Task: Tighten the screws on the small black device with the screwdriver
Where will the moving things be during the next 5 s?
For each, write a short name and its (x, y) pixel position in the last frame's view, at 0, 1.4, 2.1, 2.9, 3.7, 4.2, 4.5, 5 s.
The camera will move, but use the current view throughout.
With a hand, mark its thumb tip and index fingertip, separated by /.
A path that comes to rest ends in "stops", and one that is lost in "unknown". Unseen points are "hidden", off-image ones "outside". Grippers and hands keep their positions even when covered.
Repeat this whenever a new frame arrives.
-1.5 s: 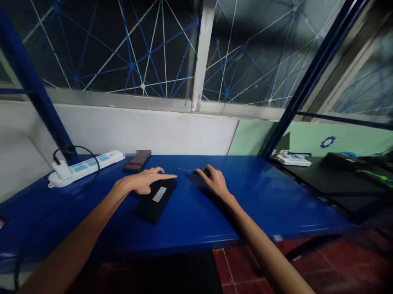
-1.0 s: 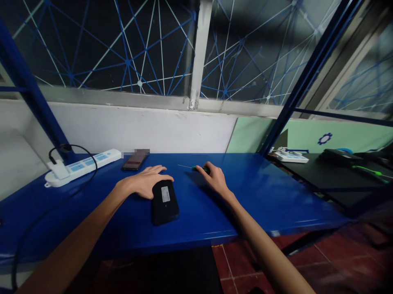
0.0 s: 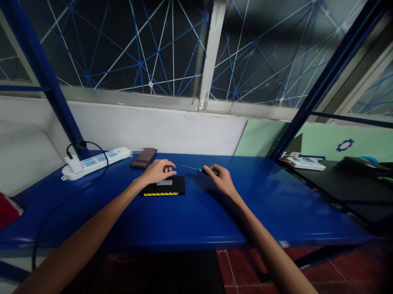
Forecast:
small black network switch with yellow ports: (163, 186) (163, 186) (163, 186) (163, 186) (165, 186) (163, 176) stops
screwdriver with green and black handle: (200, 170) (198, 172) (197, 173) (198, 173) (205, 170) (207, 166) (205, 169) (205, 169)
left hand: (176, 172)/(176, 170) (176, 169)/(178, 171) (174, 170)/(177, 172) (174, 172)/(177, 167) (180, 198)/(184, 167) (177, 182)/(182, 158) (178, 184)/(183, 161) (178, 182)/(184, 163)
right hand: (205, 166)/(208, 175) (203, 168)/(206, 176) (201, 171)/(207, 176) (201, 174)/(205, 174) (208, 170)/(213, 172) stops

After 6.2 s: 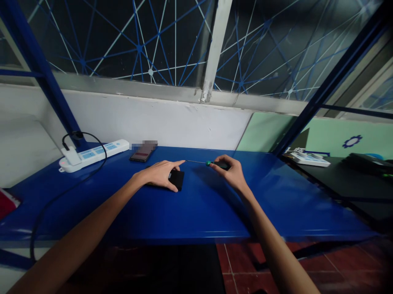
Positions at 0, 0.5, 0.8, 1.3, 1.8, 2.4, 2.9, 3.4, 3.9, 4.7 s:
small black network switch with yellow ports: (165, 179) (165, 179) (165, 179) (165, 179) (165, 179) (165, 180) (161, 169) (161, 170) (162, 170) (159, 174)
screwdriver with green and black handle: (208, 163) (205, 166) (205, 166) (204, 166) (204, 165) (213, 157) (208, 161) (205, 164) (205, 164) (199, 170)
left hand: (178, 191)/(186, 159) (183, 166)/(184, 166) (182, 165)/(183, 166) (182, 164)/(180, 166) (182, 164)/(183, 162) (179, 192)/(186, 162) (176, 171)/(181, 149) (177, 173)/(182, 151) (178, 176)/(183, 153) (178, 186)/(183, 162)
right hand: (211, 164)/(216, 164) (208, 166)/(213, 166) (208, 166)/(212, 166) (207, 166)/(212, 167) (207, 166)/(212, 166) (216, 159)/(220, 160) (212, 162)/(216, 163) (208, 164)/(213, 166) (207, 166)/(211, 166) (203, 172)/(208, 169)

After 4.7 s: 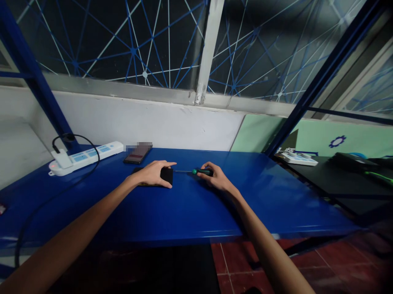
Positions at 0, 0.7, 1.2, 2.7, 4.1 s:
right hand: (197, 173)/(202, 170) (200, 168)/(206, 176) (200, 170)/(203, 173) (202, 167)/(207, 175) (201, 167)/(210, 178)

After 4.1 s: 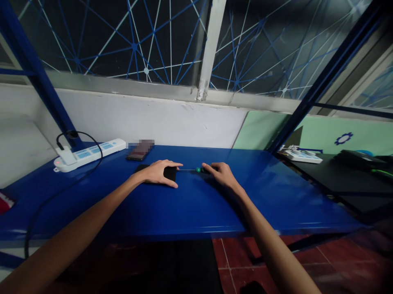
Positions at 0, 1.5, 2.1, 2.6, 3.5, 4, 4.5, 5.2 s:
left hand: (176, 187)/(184, 164) (176, 187)/(184, 167) (177, 187)/(183, 166) (177, 187)/(184, 165) (165, 152)/(163, 163) (174, 157)/(174, 168) stops
right hand: (203, 164)/(212, 175) (201, 170)/(206, 170) (203, 166)/(207, 174) (203, 165)/(206, 172) (204, 166)/(207, 167) (197, 169)/(200, 169) stops

